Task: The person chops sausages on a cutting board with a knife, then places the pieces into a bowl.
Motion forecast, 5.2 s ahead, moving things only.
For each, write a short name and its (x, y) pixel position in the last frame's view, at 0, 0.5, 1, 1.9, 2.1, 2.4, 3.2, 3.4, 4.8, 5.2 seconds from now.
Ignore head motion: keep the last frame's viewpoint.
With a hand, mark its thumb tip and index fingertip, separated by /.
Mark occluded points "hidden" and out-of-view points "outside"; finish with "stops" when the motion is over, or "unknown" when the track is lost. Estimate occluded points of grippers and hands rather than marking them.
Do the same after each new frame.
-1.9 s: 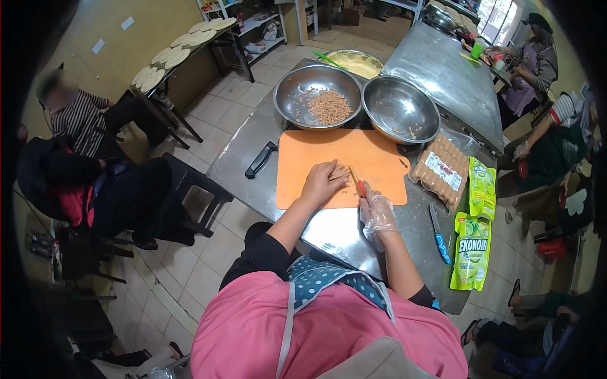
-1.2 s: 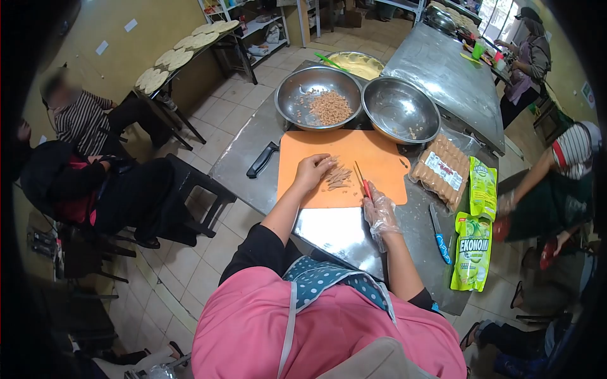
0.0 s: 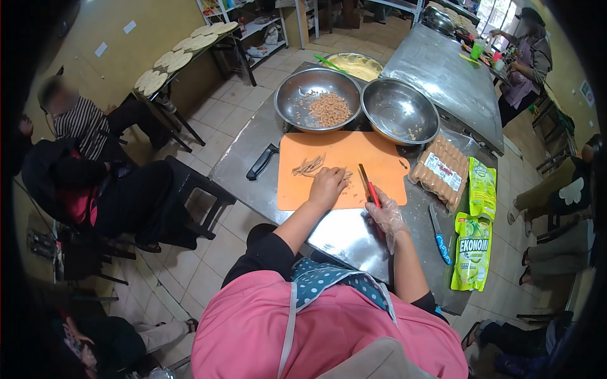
red-handled knife: (370, 189) (365, 193) (362, 189) (373, 192) (379, 190) (385, 190) stops
left hand: (347, 184)/(345, 169) (352, 185)/(349, 171) (350, 182)/(349, 171) (350, 188)/(351, 177) (346, 186)/(348, 175) (344, 187)/(348, 173) (346, 184)/(348, 175) (352, 189)/(349, 175) (343, 176)/(340, 174) (358, 206)/(356, 171)
right hand: (369, 204)/(372, 188) (369, 214)/(372, 194) (365, 207)/(367, 190) (373, 209)/(379, 190) (377, 207)/(384, 191) stops

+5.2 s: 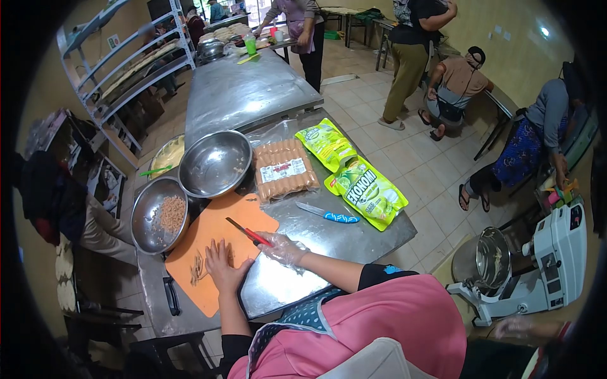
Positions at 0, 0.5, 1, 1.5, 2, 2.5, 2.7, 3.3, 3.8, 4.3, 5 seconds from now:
red-handled knife: (249, 233) (249, 233) (249, 232) (249, 233) (249, 232) (250, 232) (247, 235) (251, 233) (249, 234) (255, 239) (236, 255)
left hand: (250, 261)/(221, 241) (233, 253)/(217, 246) (232, 255)/(223, 248) (235, 254)/(224, 248) (234, 251)/(223, 247) (230, 253)/(221, 248) stops
right hand: (259, 246)/(253, 235) (259, 247)/(253, 236) (259, 247)/(254, 238) (259, 247)/(253, 236) (260, 249)/(254, 236) (261, 249)/(254, 235) (260, 250)/(252, 234) (263, 248)/(258, 235) (260, 250)/(255, 235) (264, 253)/(259, 237) (258, 265)/(241, 250)

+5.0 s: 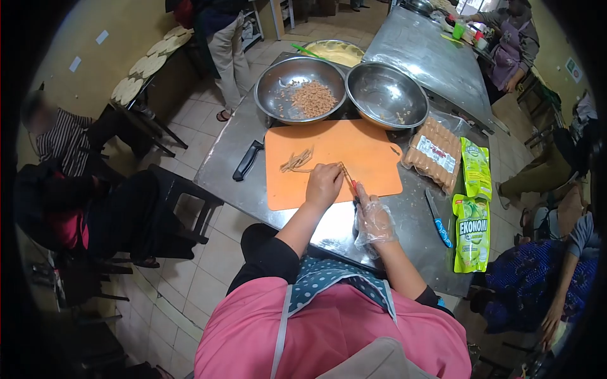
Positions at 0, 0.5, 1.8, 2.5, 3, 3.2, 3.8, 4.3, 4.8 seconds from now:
red-handled knife: (351, 183) (349, 182) (348, 181) (353, 188) (353, 194) (355, 192) (351, 190) (355, 197) (347, 184)
right hand: (360, 207)/(360, 183) (361, 210)/(356, 184) (358, 204)/(354, 178) (363, 214)/(360, 190) (367, 227)/(361, 197) (364, 218)/(361, 193) (358, 213)/(356, 189) (364, 223)/(361, 196) (358, 209)/(355, 184)

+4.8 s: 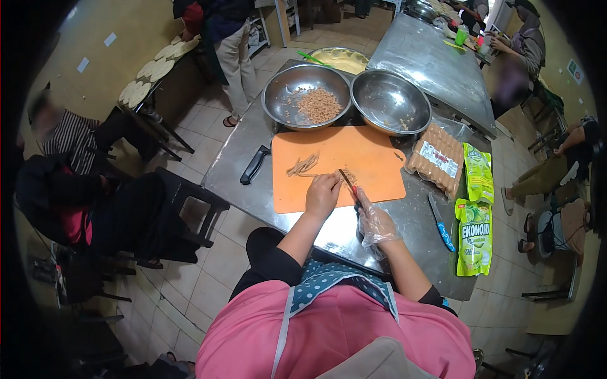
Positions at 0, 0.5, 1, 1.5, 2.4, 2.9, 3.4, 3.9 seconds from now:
red-handled knife: (352, 189) (352, 193) (349, 189) (355, 200) (345, 187) (352, 196) (345, 189) (348, 191)
right hand: (362, 213)/(359, 189) (364, 221)/(359, 196) (360, 213)/(356, 188) (367, 225)/(362, 201) (356, 212)/(351, 188) (361, 221)/(358, 196) (356, 214)/(351, 191) (359, 217)/(354, 192)

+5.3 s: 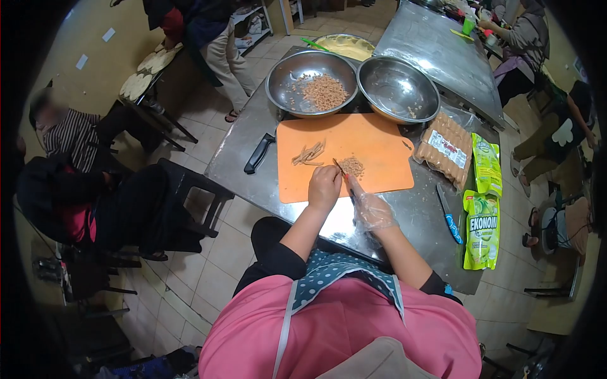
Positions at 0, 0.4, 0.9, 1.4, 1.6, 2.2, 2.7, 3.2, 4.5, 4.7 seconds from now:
red-handled knife: (345, 177) (357, 192) (358, 193) (362, 195) (358, 186) (350, 182) (354, 191) (349, 181) (345, 185) (352, 194)
right hand: (361, 204)/(352, 176) (369, 219)/(364, 194) (371, 221)/(366, 194) (376, 219)/(371, 196) (369, 211)/(365, 187) (363, 208)/(357, 182) (368, 218)/(362, 193) (362, 209)/(356, 184) (361, 216)/(352, 187) (368, 221)/(360, 196)

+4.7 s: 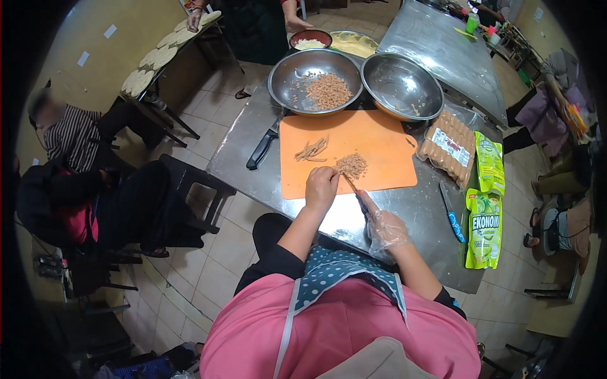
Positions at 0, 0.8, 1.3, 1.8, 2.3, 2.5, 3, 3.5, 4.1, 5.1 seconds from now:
red-handled knife: (356, 190) (356, 193) (344, 181) (350, 188) (347, 189) (352, 194) (341, 185) (350, 189) (348, 195) (353, 197)
left hand: (336, 175)/(334, 175) (335, 176)/(333, 177) (335, 176)/(333, 175) (332, 175)/(329, 177) (332, 174)/(328, 177) (331, 175)/(327, 178) (330, 175)/(326, 179) (326, 178)/(323, 180) (329, 177)/(325, 179) (320, 177)/(321, 174)
right hand: (371, 218)/(363, 193) (370, 220)/(363, 195) (362, 212)/(350, 182) (363, 215)/(357, 188) (365, 221)/(354, 190) (369, 223)/(362, 196) (359, 217)/(348, 185) (365, 217)/(359, 192) (365, 225)/(357, 199) (371, 220)/(362, 197)

